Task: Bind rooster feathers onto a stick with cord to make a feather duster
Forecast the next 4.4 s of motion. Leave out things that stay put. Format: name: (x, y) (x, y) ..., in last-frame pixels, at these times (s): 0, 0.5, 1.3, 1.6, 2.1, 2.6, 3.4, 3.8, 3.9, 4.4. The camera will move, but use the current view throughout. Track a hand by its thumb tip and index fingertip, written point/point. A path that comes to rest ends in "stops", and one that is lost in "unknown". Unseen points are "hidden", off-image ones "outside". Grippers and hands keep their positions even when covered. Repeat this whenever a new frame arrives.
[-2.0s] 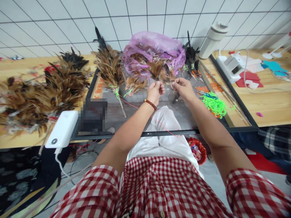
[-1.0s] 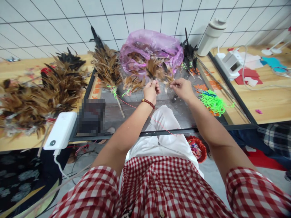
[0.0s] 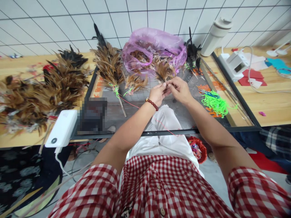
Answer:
small bunch of brown feathers: (163, 72) (155, 69) (162, 71) (165, 72) (166, 73) (165, 72) (164, 72) (156, 70) (157, 71) (165, 73)
left hand: (166, 83)/(167, 84) (159, 80)/(161, 81) (165, 81)/(166, 84) (166, 84)/(167, 85) (169, 84)/(169, 87) (168, 82)/(167, 86) (168, 83)/(168, 86) (162, 80)/(163, 82) (163, 80)/(163, 83) (168, 85)/(169, 87)
right hand: (166, 84)/(166, 85) (177, 86)/(175, 86) (167, 83)/(173, 84) (165, 85)/(169, 86) (167, 85)/(168, 84) (166, 85)/(171, 85) (167, 84)/(170, 83) (169, 82)/(174, 85) (168, 87)/(174, 88) (169, 82)/(174, 82)

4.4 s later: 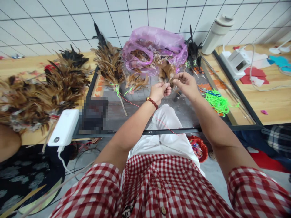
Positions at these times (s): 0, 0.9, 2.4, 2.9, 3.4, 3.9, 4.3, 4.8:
small bunch of brown feathers: (166, 72) (163, 71) (176, 75) (164, 74) (164, 74) (168, 78) (176, 93) (166, 93)
left hand: (169, 84)/(169, 86) (166, 83)/(167, 84) (176, 85)/(176, 89) (169, 83)/(170, 84) (167, 82)/(168, 83) (170, 86)/(170, 91) (174, 77)/(173, 83) (168, 77)/(169, 80)
right hand: (170, 81)/(175, 81) (175, 74)/(178, 79) (172, 82)/(174, 88) (167, 86)/(175, 64) (167, 87)/(172, 68) (170, 85)/(167, 86) (166, 85)/(171, 90) (170, 81)/(168, 75)

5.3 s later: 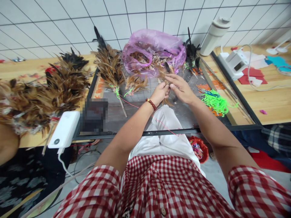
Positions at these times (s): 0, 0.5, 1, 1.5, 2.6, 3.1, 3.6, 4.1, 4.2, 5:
small bunch of brown feathers: (166, 97) (167, 99) (167, 99) (169, 99) (164, 98) (164, 98) (165, 93) (166, 90) (168, 89) (166, 95)
left hand: (169, 85)/(168, 88) (170, 83)/(170, 86) (171, 83)/(171, 87) (174, 86)/(175, 90) (170, 82)/(170, 87) stops
right hand: (169, 86)/(162, 77) (170, 86)/(163, 80) (171, 84)/(166, 80) (171, 85)/(169, 85) (176, 72)/(173, 76) (183, 89)/(183, 89) (179, 90)/(175, 92) (169, 84)/(170, 77) (172, 79)/(173, 76) (165, 85)/(168, 86)

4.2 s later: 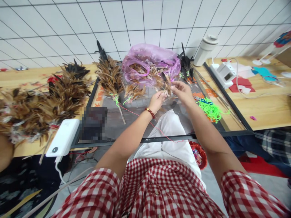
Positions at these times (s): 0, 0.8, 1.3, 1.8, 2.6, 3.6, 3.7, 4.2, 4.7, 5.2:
small bunch of brown feathers: (165, 97) (163, 103) (163, 102) (162, 105) (161, 99) (162, 102) (162, 102) (162, 105) (157, 93) (160, 103)
left hand: (165, 93)/(166, 97) (164, 92)/(165, 97) (165, 92)/(166, 97) (168, 93)/(168, 99) (165, 90)/(164, 96) (165, 90)/(166, 94) (165, 91)/(167, 95) (167, 93)/(167, 97) (160, 84)/(161, 84) (161, 90)/(162, 94)
right hand: (168, 88)/(169, 85) (162, 94)/(165, 95) (169, 92)/(164, 89) (167, 93)/(166, 93) (175, 83)/(178, 88) unknown

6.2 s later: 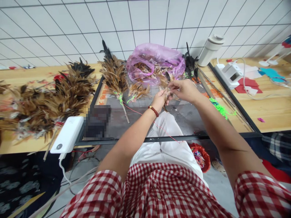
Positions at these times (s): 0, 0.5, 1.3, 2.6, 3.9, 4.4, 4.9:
small bunch of brown feathers: (166, 101) (166, 102) (165, 102) (163, 98) (180, 92) (182, 87) (178, 88)
right hand: (173, 92)/(166, 89) (171, 90)/(169, 90) (178, 81)/(179, 83) (165, 94)/(166, 91) (193, 75)/(189, 81) (192, 75)/(186, 80) (190, 77)/(182, 80)

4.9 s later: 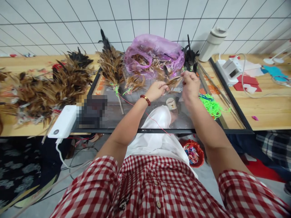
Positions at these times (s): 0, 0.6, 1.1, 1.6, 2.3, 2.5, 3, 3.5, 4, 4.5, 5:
small bunch of brown feathers: (174, 82) (159, 86) (143, 87) (150, 89) (152, 91) (153, 93) (152, 97) (152, 98) (151, 97) (151, 101) hidden
neon green cord piece: hidden hidden hidden hidden hidden hidden hidden (202, 98) (208, 88) (160, 86) (157, 92)
left hand: (167, 87)/(167, 93) (168, 72)/(163, 76) (143, 74)/(143, 78) (151, 78)/(151, 79) (155, 83)/(153, 89) (157, 85)/(156, 91) (158, 85)/(155, 92) (154, 85)/(153, 89) (154, 84)/(153, 90) (157, 88)/(156, 93) unknown
right hand: (186, 71)/(179, 75) (166, 71)/(162, 76) (154, 93)/(153, 95) (150, 78)/(158, 81) (151, 88)/(152, 81) (153, 85)/(152, 84) (151, 82)/(155, 86) (204, 100)/(203, 100) (207, 79)/(212, 82) (160, 82)/(164, 84) (159, 91)/(163, 93)

